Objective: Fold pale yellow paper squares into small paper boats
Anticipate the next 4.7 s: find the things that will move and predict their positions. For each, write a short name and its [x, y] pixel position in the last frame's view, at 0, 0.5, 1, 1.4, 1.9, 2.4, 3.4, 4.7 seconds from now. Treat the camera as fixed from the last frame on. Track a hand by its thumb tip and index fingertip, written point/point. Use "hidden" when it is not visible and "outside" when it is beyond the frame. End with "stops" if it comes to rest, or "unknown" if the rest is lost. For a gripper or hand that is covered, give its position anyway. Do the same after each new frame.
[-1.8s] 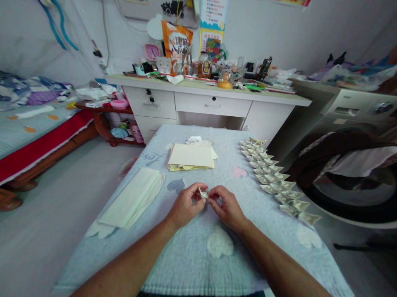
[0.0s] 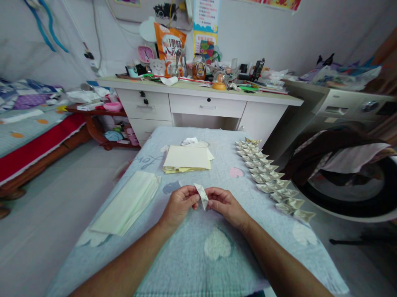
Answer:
small pale yellow paper boat: [202, 196] [205, 197] [206, 199] [204, 196] [202, 195] [202, 194] [218, 181] [283, 183]
left hand: [201, 196]/[201, 194] [202, 195]/[193, 195] [199, 195]/[203, 191] [197, 192]/[200, 191] [196, 191]/[197, 200] [195, 195]/[199, 188] [193, 197]/[197, 184] [193, 198]/[198, 186]
right hand: [208, 204]/[202, 196] [209, 205]/[204, 198] [212, 204]/[204, 198] [211, 201]/[206, 192] [210, 194]/[209, 197] [216, 196]/[210, 188] [230, 186]/[226, 183] [291, 182]/[287, 180]

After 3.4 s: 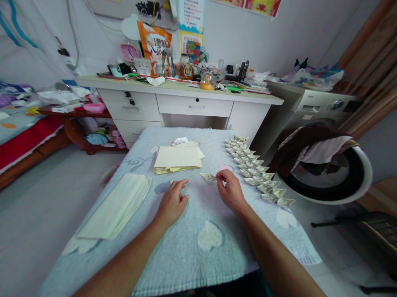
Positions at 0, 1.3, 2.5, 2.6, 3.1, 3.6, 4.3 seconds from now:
small pale yellow paper boat: [209, 177] [268, 175] hidden hidden hidden hidden hidden
left hand: [185, 195]/[189, 182] [185, 196]/[190, 184] [186, 197]/[190, 185] [186, 196]/[190, 185] [175, 186]/[178, 180] [174, 185]/[177, 179] [168, 181]/[162, 169]
right hand: [220, 181]/[216, 179] [275, 174]/[271, 172] [256, 163]/[255, 162] [236, 164]/[234, 165] [186, 172]/[183, 164] [189, 161]/[186, 162] [170, 167]/[168, 167]

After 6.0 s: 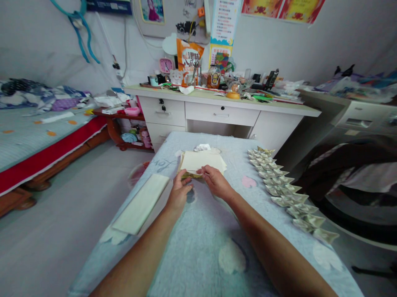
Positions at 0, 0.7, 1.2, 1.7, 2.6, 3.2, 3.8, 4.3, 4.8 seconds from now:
pale yellow paper sheet: [194, 174] [201, 180] [200, 180] [207, 181] [223, 203] [218, 209] [218, 201] stops
left hand: [191, 186]/[186, 170] [194, 184]/[194, 179] [194, 184]/[195, 183] [201, 193]/[203, 193] [202, 204]/[212, 200] [203, 194]/[203, 192] [208, 198]/[201, 183] [214, 216]/[210, 186] [208, 206]/[209, 187]
right hand: [202, 175]/[199, 177] [215, 177]/[212, 170] [214, 174]/[212, 169] [227, 187]/[215, 172] [235, 205]/[229, 194] [235, 201]/[234, 204] [233, 214]/[226, 198] [233, 206]/[229, 208] [231, 205]/[238, 185]

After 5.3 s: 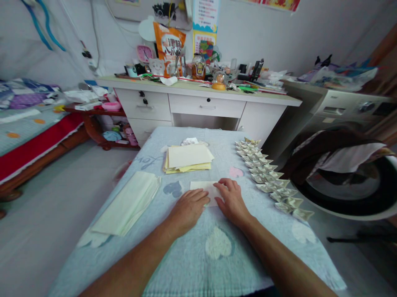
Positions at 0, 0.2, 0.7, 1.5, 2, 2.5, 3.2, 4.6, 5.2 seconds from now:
left hand: [204, 208]/[212, 202] [202, 208]/[210, 202] [196, 199]/[200, 201] [195, 201]/[202, 200] [200, 202]/[202, 203] [201, 200]/[200, 202] [201, 198]/[200, 200] [202, 203]/[207, 201] [201, 208]/[208, 205]
right hand: [218, 197]/[213, 185] [213, 207]/[209, 196] [220, 205]/[212, 204] [216, 213]/[211, 211] [214, 202]/[214, 205] [214, 199]/[219, 204] stops

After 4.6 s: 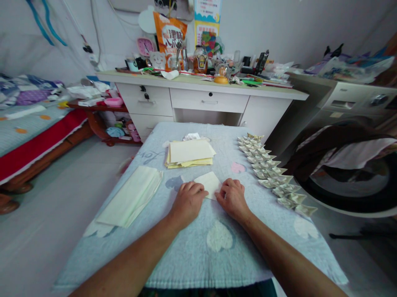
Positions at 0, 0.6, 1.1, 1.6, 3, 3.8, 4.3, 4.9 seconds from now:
pale yellow paper sheet: [208, 184] [208, 184] [207, 184] [207, 183] [211, 186] [208, 185] [212, 180] [210, 201]
left hand: [203, 197]/[209, 196] [203, 202]/[209, 199] [203, 201]/[209, 199] [200, 197]/[207, 194] [201, 193]/[202, 194] [201, 193]/[197, 175] [205, 188]/[200, 175] [205, 195]/[205, 177]
right hand: [217, 193]/[221, 198] [217, 193]/[221, 198] [217, 193]/[217, 191] [215, 203]/[210, 202] [222, 217]/[220, 207] [214, 194]/[220, 169] [213, 187]/[224, 167] [215, 189]/[215, 179]

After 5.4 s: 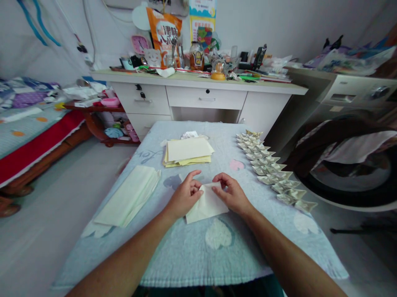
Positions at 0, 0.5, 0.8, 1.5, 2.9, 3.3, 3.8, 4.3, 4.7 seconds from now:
left hand: [203, 192]/[202, 173] [203, 196]/[202, 185] [200, 193]/[202, 191] [200, 193]/[203, 188] [201, 194]/[205, 191] [202, 196]/[205, 191] [201, 196]/[205, 190] [202, 197]/[205, 188] [203, 197]/[206, 192]
right hand: [214, 188]/[214, 185] [212, 194]/[209, 185] [212, 199]/[205, 197] [208, 202]/[204, 202] [210, 206]/[206, 203] [211, 207]/[205, 203] stops

